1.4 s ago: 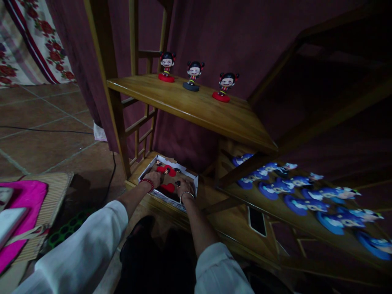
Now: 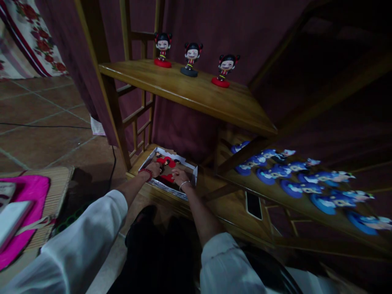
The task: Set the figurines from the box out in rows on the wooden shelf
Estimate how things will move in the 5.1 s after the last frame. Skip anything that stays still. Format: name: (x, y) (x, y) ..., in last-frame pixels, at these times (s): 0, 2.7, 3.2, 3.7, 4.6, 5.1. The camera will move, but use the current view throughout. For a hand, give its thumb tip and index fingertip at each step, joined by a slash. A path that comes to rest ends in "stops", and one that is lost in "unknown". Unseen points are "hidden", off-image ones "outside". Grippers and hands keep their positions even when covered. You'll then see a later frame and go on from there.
black-haired doll figurine in red: hidden (176, 174) (177, 170) (178, 178) (191, 214) (167, 231)
round red figurine base: hidden hidden hidden (166, 183) (154, 227) (150, 250)
right hand: (174, 175)/(171, 172) (176, 168)/(178, 168) (178, 167)/(177, 165) (178, 171)/(180, 168) (197, 212)/(202, 191) (166, 236)/(179, 194)

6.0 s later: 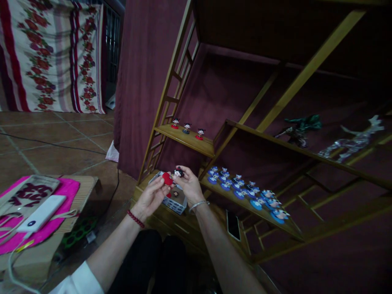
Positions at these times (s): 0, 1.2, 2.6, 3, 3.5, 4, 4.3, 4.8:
black-haired doll figurine in red: (176, 174) (178, 175) (181, 175) (181, 175) (178, 177) (174, 178) (174, 174) (173, 165)
round red figurine base: (167, 179) (172, 179) (173, 181) (173, 180) (172, 181) (169, 183) (170, 179) (170, 171)
left hand: (166, 181)/(169, 176) (171, 180)/(174, 178) (170, 179)/(175, 178) (171, 180)/(175, 178) (170, 181)/(175, 180) (168, 182)/(172, 182) (167, 179)/(171, 177) (165, 170)/(169, 169)
right hand: (173, 176)/(177, 168) (176, 178)/(178, 167) (179, 179)/(180, 168) (179, 179)/(180, 168) (176, 182)/(176, 171) (173, 184)/(170, 174) (172, 179)/(169, 167) (172, 170)/(171, 156)

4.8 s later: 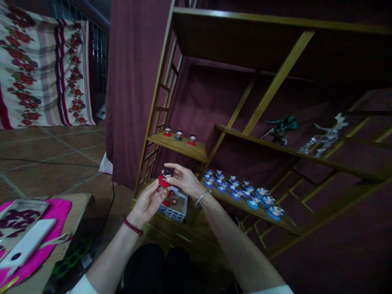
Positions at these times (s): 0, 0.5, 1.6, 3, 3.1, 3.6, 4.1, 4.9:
black-haired doll figurine in red: (167, 175) (165, 173) (172, 168) (194, 140) (193, 141) stops
round red figurine base: (164, 181) (163, 181) (169, 174) (193, 146) (192, 147) stops
left hand: (159, 181)/(163, 179) (158, 180)/(163, 179) (165, 172)/(170, 171) (179, 143)/(181, 142) (177, 142)/(180, 143) (174, 139)/(175, 140) (176, 138)/(173, 136) (176, 137)/(171, 137)
right hand: (167, 181)/(164, 166) (164, 180)/(162, 167) (171, 174)/(169, 166) (189, 144)/(192, 141) (188, 145)/(190, 142) (186, 147)/(188, 145) stops

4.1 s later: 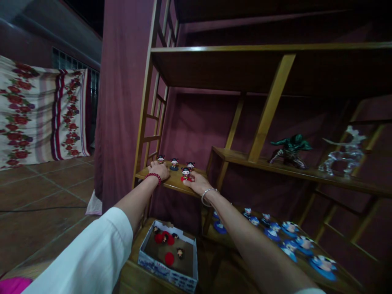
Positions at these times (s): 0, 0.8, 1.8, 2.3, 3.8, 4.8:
black-haired doll figurine in red: (186, 174) (187, 174) (190, 173) (190, 174) (189, 173) (196, 172)
round red figurine base: (186, 180) (187, 180) (190, 178) (190, 179) (190, 179) (196, 176)
left hand: (169, 169)/(165, 166) (169, 168)/(164, 167) (166, 168)/(163, 167) (181, 173)/(178, 168) (181, 172)/(178, 172) unknown
right hand: (183, 181)/(184, 177) (184, 181)/(186, 179) (186, 179)/(190, 176) (186, 179)/(190, 177) (186, 179)/(190, 178) (193, 177)/(204, 168)

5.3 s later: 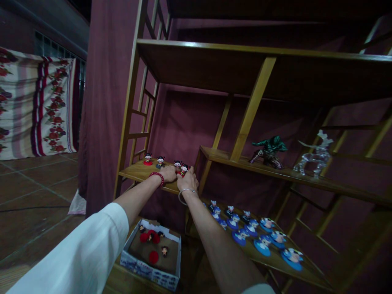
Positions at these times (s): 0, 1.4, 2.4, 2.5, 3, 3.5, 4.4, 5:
left hand: (177, 176)/(181, 174) (175, 175)/(179, 173) (174, 174)/(173, 173) (175, 173)/(173, 173) (148, 166)/(150, 164) (154, 167)/(153, 163) stops
right hand: (180, 175)/(192, 167) (182, 173)/(195, 166) (181, 181)/(177, 175) (179, 180)/(175, 175) (177, 180)/(172, 177) (160, 174)/(160, 166) (156, 171)/(155, 168) (155, 169)/(155, 169)

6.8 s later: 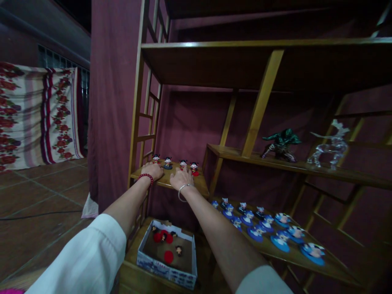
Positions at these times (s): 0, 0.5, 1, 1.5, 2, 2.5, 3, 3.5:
right hand: (172, 174)/(177, 170) (173, 172)/(178, 170) (172, 173)/(178, 172) (172, 172)/(176, 172) (180, 176)/(185, 175) (184, 176)/(189, 171) (183, 176)/(183, 174) (182, 177)/(180, 177)

